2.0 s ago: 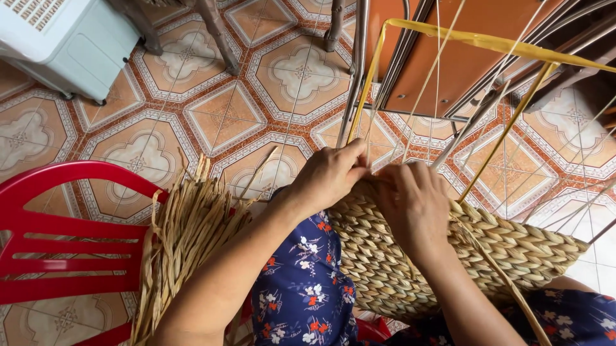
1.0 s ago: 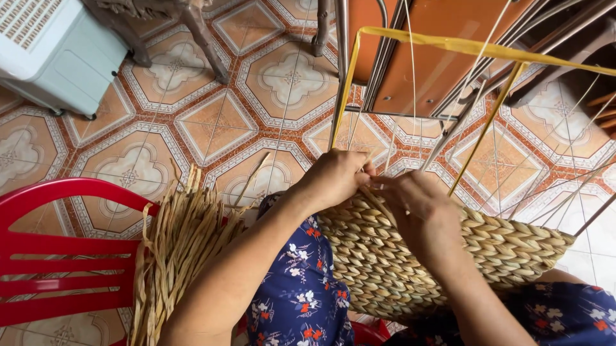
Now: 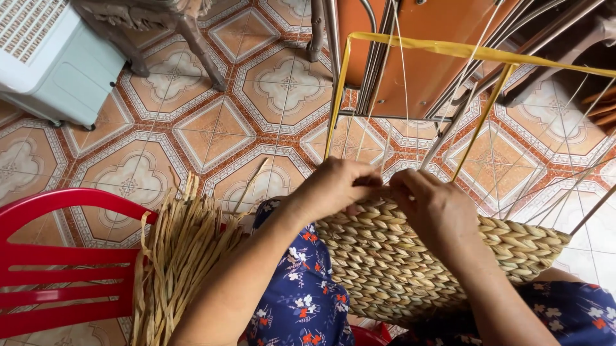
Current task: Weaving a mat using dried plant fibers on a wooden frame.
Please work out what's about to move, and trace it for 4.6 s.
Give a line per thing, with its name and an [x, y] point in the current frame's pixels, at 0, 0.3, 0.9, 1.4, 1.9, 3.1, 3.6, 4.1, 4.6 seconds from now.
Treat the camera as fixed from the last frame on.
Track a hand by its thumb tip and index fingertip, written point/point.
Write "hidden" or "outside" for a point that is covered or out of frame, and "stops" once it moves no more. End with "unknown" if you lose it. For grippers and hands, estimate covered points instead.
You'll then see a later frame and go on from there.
woven fiber mat on yellow frame: [419, 255] [413, 257] [419, 255] [421, 255] [424, 258] [425, 252] [422, 248] [425, 235] [425, 237]
long dried fiber strand: [383, 190] [478, 219] [489, 269] [407, 198] [473, 279] [444, 268] [455, 236] [464, 229] [467, 236]
left hand: [379, 191]/[382, 185] [374, 182]/[369, 178] [378, 186]/[377, 183] [371, 170]/[369, 158] [385, 202]/[388, 179] [400, 182]/[396, 179] [355, 178]/[356, 157] [176, 233]/[158, 233] [161, 235]/[155, 224]
right hand: [393, 192]/[399, 189] [393, 200]/[391, 188] [418, 207]/[404, 199] [424, 212]/[432, 204] [427, 223]/[417, 216] [426, 206]/[442, 207] [455, 202]/[464, 208] [471, 195]/[466, 204] [475, 202]/[475, 210]

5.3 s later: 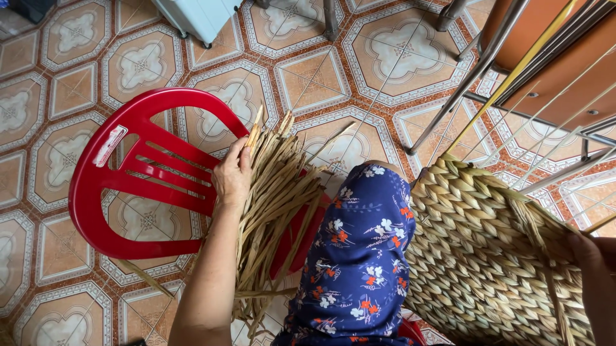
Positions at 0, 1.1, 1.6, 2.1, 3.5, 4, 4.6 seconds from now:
woven fiber mat on yellow frame: [496, 259] [536, 276] [537, 284] [532, 283] [538, 287] [525, 284] [540, 288]
long dried fiber strand: [549, 274] [560, 309] [568, 308] hidden [536, 268] [537, 260] hidden
pale dried fiber strand: [248, 152] hidden outside outside outside outside outside
left hand: [247, 148]/[246, 137] [516, 197]/[515, 185] [509, 204]/[513, 196] [514, 200]/[515, 191] [530, 205]/[533, 204] [540, 190]/[535, 201] [547, 225]/[564, 213]

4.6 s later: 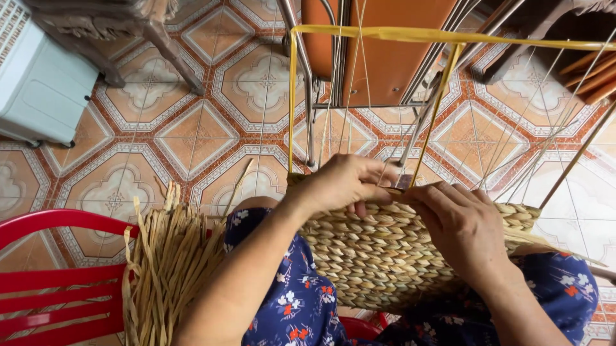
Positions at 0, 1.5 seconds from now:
left hand: [388, 194]/[398, 178] [393, 174]/[395, 171]
right hand: [411, 209]/[410, 195] [419, 195]/[422, 188]

